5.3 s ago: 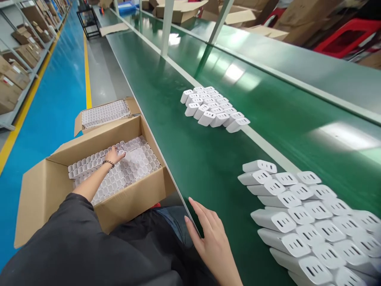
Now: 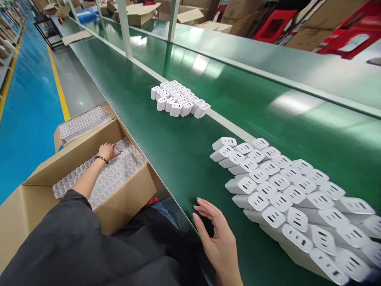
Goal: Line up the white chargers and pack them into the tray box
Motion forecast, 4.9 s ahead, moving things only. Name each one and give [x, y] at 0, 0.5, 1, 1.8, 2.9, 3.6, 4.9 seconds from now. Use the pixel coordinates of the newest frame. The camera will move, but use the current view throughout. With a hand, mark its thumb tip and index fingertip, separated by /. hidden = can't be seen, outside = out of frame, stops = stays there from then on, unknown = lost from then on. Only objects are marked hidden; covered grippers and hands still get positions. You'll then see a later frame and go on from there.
row of four white chargers: [261, 209] [261, 209] [261, 209] [255, 199] [253, 203] [251, 210] [251, 210]
right hand: [198, 215]/[199, 202] [198, 213]/[198, 199] [303, 251]/[329, 239] [275, 235]/[284, 218] [271, 232]/[280, 228] [275, 230]/[287, 224] [334, 278]/[351, 262]

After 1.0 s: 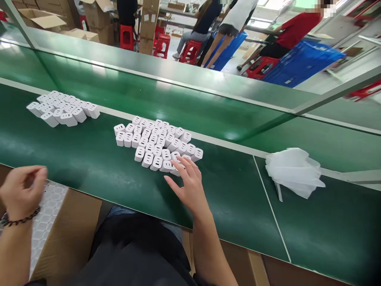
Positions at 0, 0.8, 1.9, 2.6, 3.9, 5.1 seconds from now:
row of four white chargers: [152, 161] [147, 161] [147, 165] [148, 169] stops
pair of white chargers: hidden hidden hidden hidden [181, 167] [176, 178]
right hand: [168, 174]/[169, 161] [160, 175]/[157, 163] [157, 176]/[158, 170] [157, 173]/[160, 166] [182, 176]/[180, 165] [182, 162]/[179, 152]

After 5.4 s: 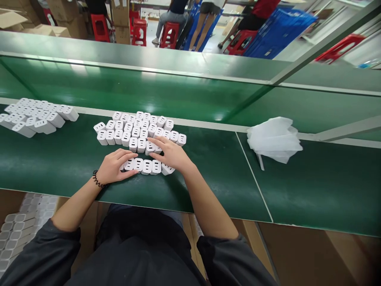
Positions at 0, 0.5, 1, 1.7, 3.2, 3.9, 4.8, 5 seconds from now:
row of four white chargers: [133, 165] [133, 165] [133, 165] [134, 165] [134, 164] [133, 164] [132, 165] [125, 165]
pair of white chargers: [162, 168] [162, 168] [162, 168] [164, 169] [159, 169] [160, 169] [158, 168] [151, 169]
white charger: [150, 148] [179, 156] [185, 163] [185, 174] [174, 172] [174, 173] hidden hidden
white charger: [159, 149] [189, 158] [194, 172] [196, 179] [182, 175] [184, 175] [205, 160] [205, 160]
left hand: [137, 170]/[137, 156] [137, 169]/[137, 156] [135, 168]/[136, 154] [136, 170]/[137, 156] [138, 173]/[141, 158] [136, 174]/[138, 155] [129, 177]/[132, 150] [127, 178]/[131, 150]
right hand: [151, 153]/[148, 140] [179, 161]/[183, 153] [186, 171]/[190, 167] [188, 178]/[178, 167] [165, 177]/[167, 161] [181, 181]/[182, 160] [146, 175]/[146, 161] [145, 173]/[142, 159]

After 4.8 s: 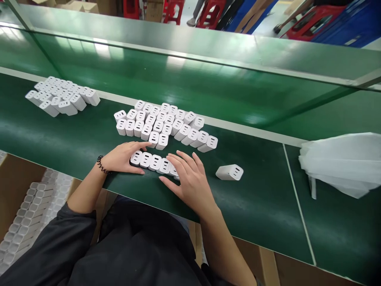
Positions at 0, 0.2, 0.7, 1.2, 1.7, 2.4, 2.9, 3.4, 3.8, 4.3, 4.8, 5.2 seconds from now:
row of four white chargers: [150, 161] [142, 159] [141, 159] [141, 158] [150, 163] stops
pair of white chargers: [178, 169] [170, 169] [180, 171] stops
white charger: hidden hidden [235, 184] [223, 182] stops
left hand: [145, 173]/[152, 144] [142, 173]/[150, 144] [144, 170]/[152, 145] [146, 169]/[153, 147] [153, 170]/[157, 156] [155, 172]/[160, 156] [156, 171]/[161, 155] [162, 180]/[170, 156] [169, 177]/[171, 158] [161, 177]/[167, 155] [165, 176]/[163, 158] [153, 164]/[153, 152]
right hand: [164, 175]/[166, 159] [163, 172]/[163, 157] [226, 187]/[245, 174] [213, 187]/[225, 175] [171, 175]/[167, 159] [174, 177]/[180, 153] [179, 179]/[184, 153] [178, 179]/[183, 153] [177, 179]/[181, 153] [175, 179]/[178, 155] stops

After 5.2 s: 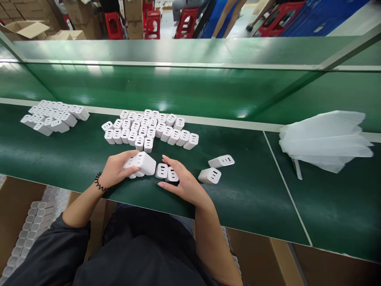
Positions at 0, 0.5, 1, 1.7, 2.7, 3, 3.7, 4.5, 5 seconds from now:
row of four white chargers: [138, 164] [132, 179] [126, 179] [103, 188] outside hidden hidden hidden hidden
pair of white chargers: [167, 172] [171, 174] [171, 174] [171, 174] [171, 174] [171, 174] [164, 174] [155, 179] [153, 179]
left hand: [137, 167]/[140, 156] [119, 159]/[138, 166] [121, 181]/[116, 163] [108, 193]/[98, 169] outside unknown
right hand: [161, 180]/[163, 156] [136, 190]/[130, 169] [131, 187]/[123, 167] unknown

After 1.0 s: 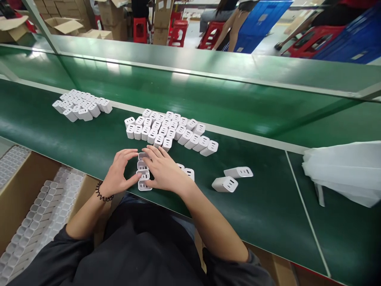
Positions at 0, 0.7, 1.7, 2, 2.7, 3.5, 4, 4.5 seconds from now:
row of four white chargers: [143, 172] [123, 176] outside hidden hidden hidden hidden hidden
pair of white chargers: [185, 172] [185, 172] [185, 172] [185, 172] [179, 174] [169, 178] [167, 177] [165, 174]
left hand: [140, 172]/[138, 154] [125, 181]/[121, 157] [20, 273]/outside unknown

